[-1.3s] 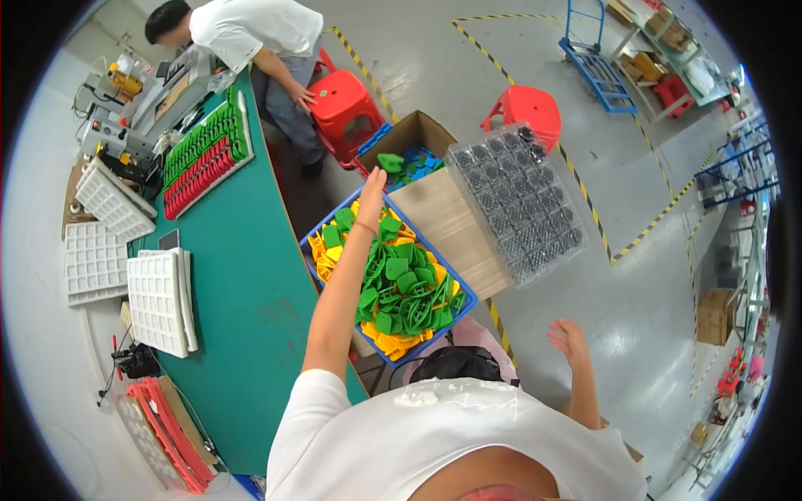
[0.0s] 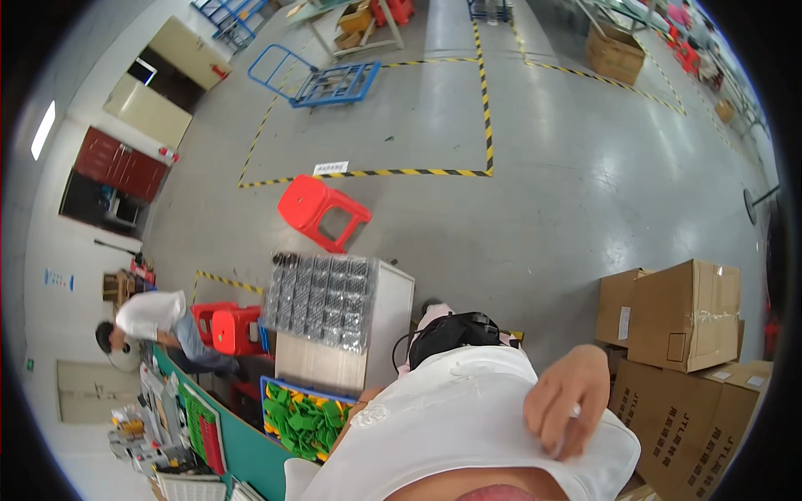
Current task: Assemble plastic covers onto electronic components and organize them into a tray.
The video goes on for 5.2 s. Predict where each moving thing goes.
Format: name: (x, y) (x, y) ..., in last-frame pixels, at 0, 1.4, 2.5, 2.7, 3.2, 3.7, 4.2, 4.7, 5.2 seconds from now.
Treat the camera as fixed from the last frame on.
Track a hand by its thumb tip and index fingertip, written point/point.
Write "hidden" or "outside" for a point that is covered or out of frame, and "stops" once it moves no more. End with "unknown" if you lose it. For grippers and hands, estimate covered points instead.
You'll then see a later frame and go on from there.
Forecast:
open cardboard box of plastic parts: (293, 322) (293, 322) (293, 322) (293, 322) (293, 322) (302, 325) (311, 329) (284, 325) (221, 309)
left hand: (385, 388)/(380, 387) (374, 180)/(379, 190) (331, 203)/(339, 209) (314, 210)/(322, 215) (288, 220)/(294, 223) (308, 289)/(315, 281) (314, 284)/(320, 286) (291, 288)/(297, 289) (222, 264)/(228, 267)
right hand: (572, 440)/(561, 445) outside (203, 70)/(211, 67) (183, 93)/(189, 90) (157, 144)/(159, 141) (159, 236)/(159, 230) (261, 291)/(269, 291) (280, 294)/(276, 291) (217, 267)/(217, 274)

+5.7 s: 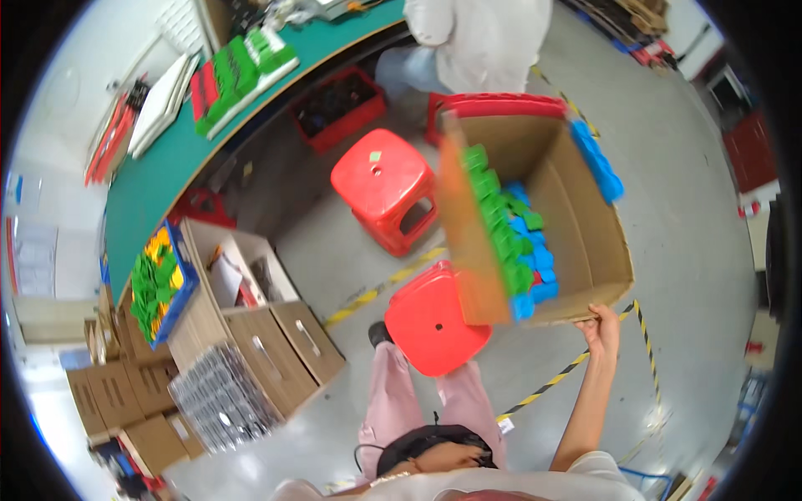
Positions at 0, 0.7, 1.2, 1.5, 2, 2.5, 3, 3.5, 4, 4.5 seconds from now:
open cardboard box of plastic parts: (533, 210) (560, 281) stops
red plastic stool: (435, 322) (446, 323) (425, 318) (344, 308) (295, 258) (297, 259) (296, 250) (316, 228) hidden hidden
left hand: (478, 448)/(484, 448) (406, 389)/(402, 384) (400, 341)/(394, 338) (313, 328)/(310, 322) (320, 300)/(303, 281) (317, 288)/(299, 276) (316, 289)/(305, 277) (259, 299)/(260, 297) (235, 231)/(236, 220) (210, 245)/(209, 232)
right hand: (593, 303)/(589, 297) (504, 313)/(502, 310) (466, 315)/(475, 300) (387, 303)/(400, 287) (344, 275)/(343, 247) (388, 227)/(379, 217) (402, 252)/(393, 235) (355, 246)/(357, 230) (307, 202)/(305, 202) (283, 194)/(285, 191)

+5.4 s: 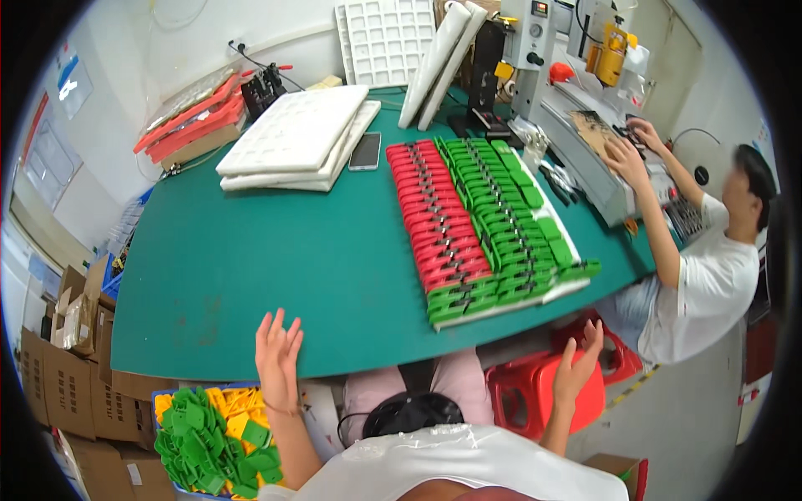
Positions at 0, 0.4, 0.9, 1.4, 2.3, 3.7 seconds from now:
left hand: (277, 331)/(268, 312) (333, 198)/(280, 194) (307, 183)/(269, 184) (379, 166)/(366, 153) (392, 337)/(381, 285) (445, 329)/(413, 269)
right hand: (574, 343)/(599, 322) (611, 360)/(629, 351) (599, 380)/(615, 368) (598, 376)/(615, 364) (568, 306)/(602, 281) (581, 310)/(593, 294)

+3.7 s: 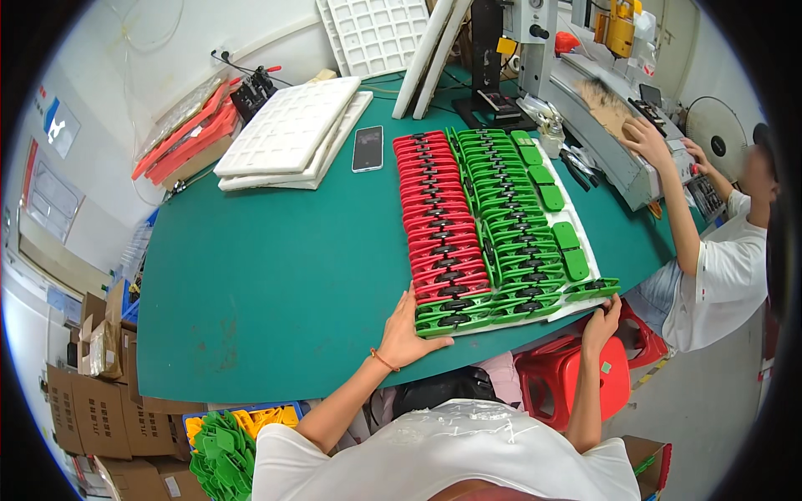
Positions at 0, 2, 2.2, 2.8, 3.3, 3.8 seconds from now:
foam tray of red and green clips: (499, 229) (494, 237) (492, 236) (492, 242) (485, 244) (482, 241)
left hand: (453, 344)/(418, 281) (406, 319)/(411, 311) (406, 316)/(410, 315) (397, 322)/(402, 320) (406, 352)/(414, 340) (398, 371)/(404, 352)
right hand: (601, 310)/(615, 292) (605, 326)/(605, 314) (607, 322)/(605, 309) (603, 313)/(601, 303) (601, 300)/(604, 283) (593, 287)/(594, 270)

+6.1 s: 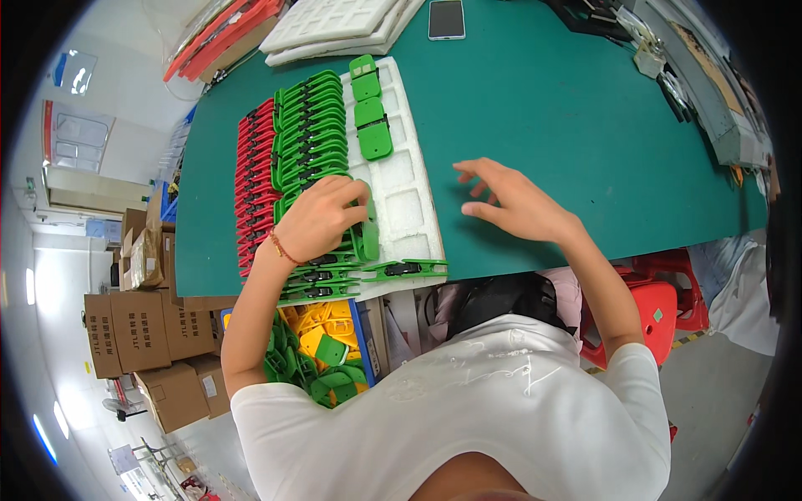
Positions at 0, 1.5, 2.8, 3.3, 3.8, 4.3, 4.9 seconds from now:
green plastic clip: (403, 269) (403, 269) (403, 269) (417, 233) (378, 56) stops
left hand: (342, 220)/(364, 218) (348, 86)/(379, 78) (357, 191)/(369, 168) (389, 241)/(393, 213) (367, 57)/(367, 51) (362, 64)/(363, 50) (368, 73)/(367, 50)
right hand: (471, 213)/(459, 169) (433, 153)/(427, 143) (434, 149)/(430, 139) stops

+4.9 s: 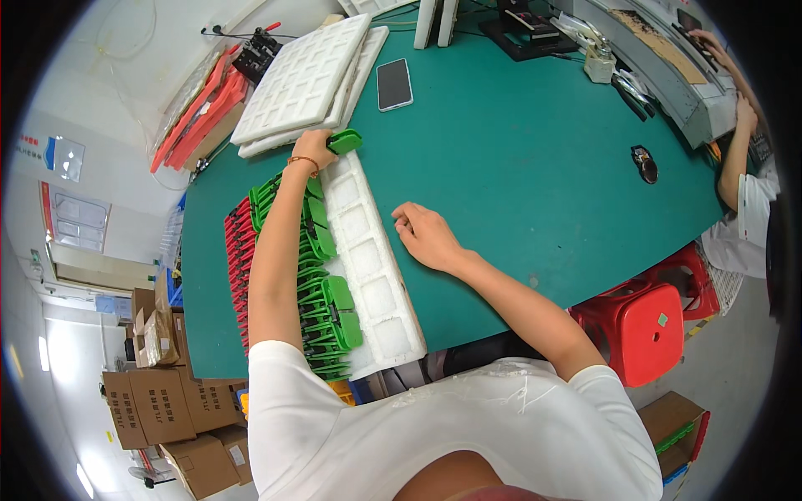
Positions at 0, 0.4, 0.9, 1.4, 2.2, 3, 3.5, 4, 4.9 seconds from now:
green plastic clip: (341, 143) (339, 140) (337, 138) (315, 155) (314, 155) (310, 154) (321, 152) (314, 154) hidden
left hand: (335, 160)/(331, 136) (336, 159)/(331, 138) (339, 152)/(327, 138) (320, 158)/(300, 149) (321, 160)/(302, 153) (315, 159)/(290, 150) (324, 155)/(302, 153) (323, 157)/(299, 159) unknown

